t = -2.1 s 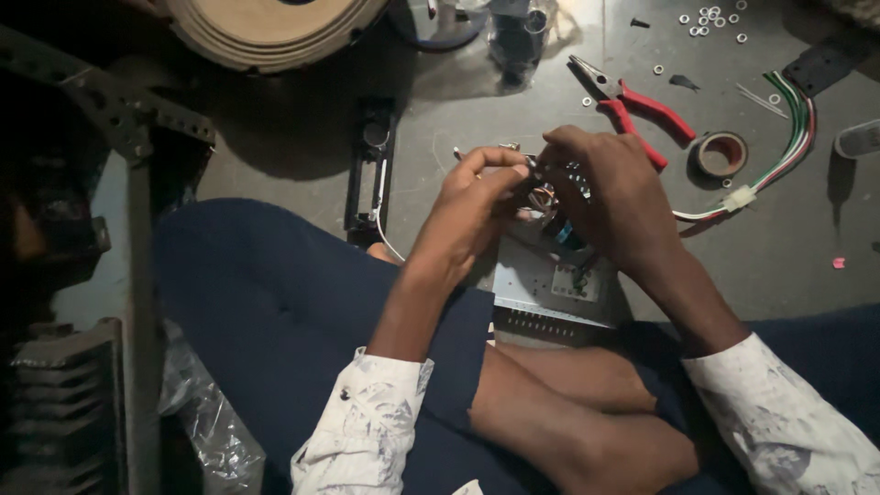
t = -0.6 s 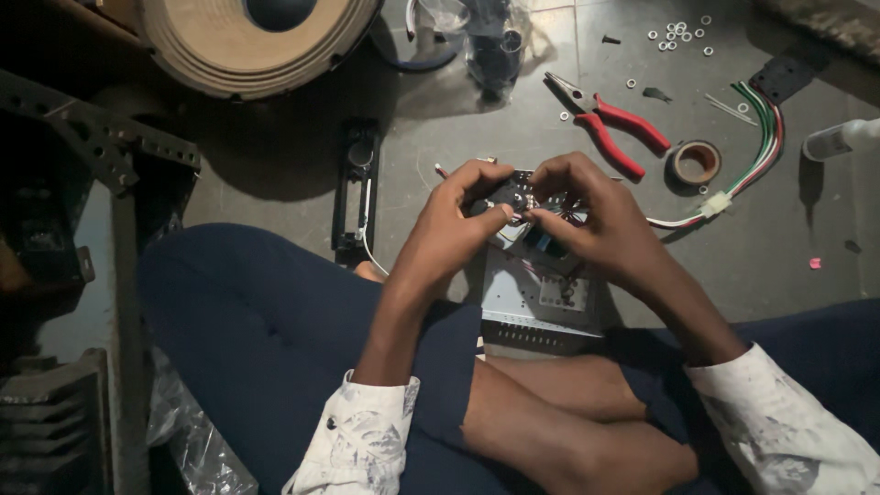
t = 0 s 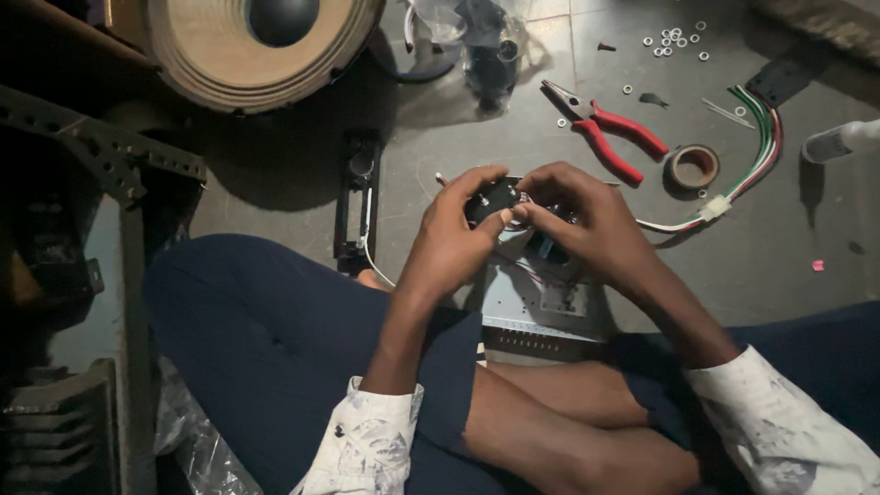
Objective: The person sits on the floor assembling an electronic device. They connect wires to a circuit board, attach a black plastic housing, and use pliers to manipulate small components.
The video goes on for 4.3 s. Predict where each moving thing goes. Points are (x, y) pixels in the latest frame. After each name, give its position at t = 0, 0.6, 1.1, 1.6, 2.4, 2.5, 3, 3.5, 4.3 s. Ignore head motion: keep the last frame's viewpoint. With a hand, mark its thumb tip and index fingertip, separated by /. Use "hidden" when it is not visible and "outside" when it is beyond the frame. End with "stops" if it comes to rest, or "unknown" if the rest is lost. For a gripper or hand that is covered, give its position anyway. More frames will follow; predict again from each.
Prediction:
small black plastic housing: (491, 201) (492, 195) (492, 218) (488, 220) (489, 200) (489, 197) (491, 198) (490, 196) (493, 205)
left hand: (507, 214)/(499, 170) (509, 204)/(516, 172) (500, 230)/(497, 199) (490, 225)/(500, 195) (492, 219)/(505, 176) (492, 216)/(502, 176) (485, 212)/(495, 175) (479, 205)/(488, 192) (491, 201)/(500, 196)
right hand: (526, 214)/(523, 192) (530, 210)/(537, 187) (549, 187)/(550, 174) (528, 201)/(516, 202) (522, 182)/(517, 183) (520, 183)/(512, 189) (522, 204)/(505, 197) (525, 199)/(519, 181) (525, 205)/(525, 181)

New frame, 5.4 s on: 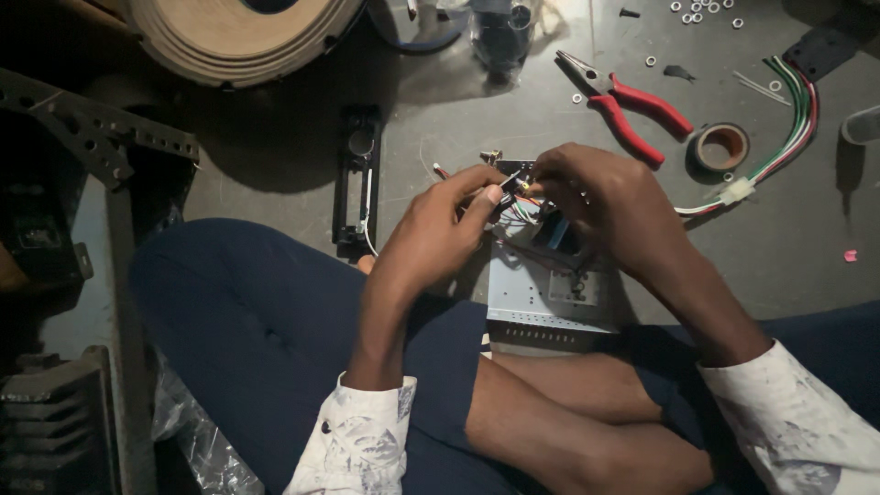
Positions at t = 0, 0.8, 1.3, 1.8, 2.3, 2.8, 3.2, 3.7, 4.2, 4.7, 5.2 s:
small black plastic housing: (503, 194) (504, 191) (503, 192) (507, 194) (503, 194) (520, 223) (522, 235) (511, 224) stops
small circuit board with wires: (527, 187) (522, 182) (518, 185) (523, 188) (521, 187) (538, 205) (538, 214) (525, 209) stops
left hand: (495, 191)/(503, 184) (494, 188)/(502, 179) (495, 190)/(503, 182) (502, 195)/(505, 184) (500, 170)/(504, 187) (522, 203)/(532, 194) (522, 218)/(525, 200) (514, 203)/(521, 188) stops
right hand: (541, 190)/(542, 168) (537, 184)/(541, 161) (547, 193)/(538, 169) (537, 195)/(530, 165) (531, 197)/(530, 168) (550, 220)/(545, 182) (548, 233)/(535, 190) (536, 225)/(529, 190) stops

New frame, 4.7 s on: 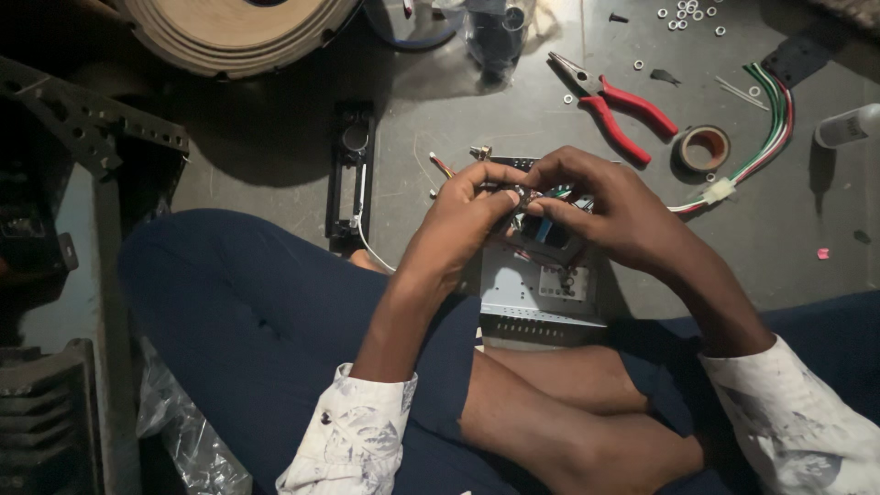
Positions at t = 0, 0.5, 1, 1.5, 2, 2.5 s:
red-handled pliers: (609, 103) (609, 103) (609, 103) (605, 79) stops
small black plastic housing: (513, 214) (511, 212) (514, 221) (518, 219) (535, 230) (537, 228)
small circuit board with wires: (527, 198) (525, 195) (533, 203) (537, 202) (554, 214) (555, 212)
left hand: (518, 193)/(526, 180) (517, 190)/(525, 178) (517, 196)/(523, 184) (523, 204)/(535, 190) (547, 217)/(554, 195) (547, 211)/(559, 194)
right hand: (536, 212)/(529, 182) (533, 209)/(528, 178) (545, 208)/(537, 183) (599, 132)/(592, 102) (593, 98)/(578, 81) (579, 92)/(597, 80)

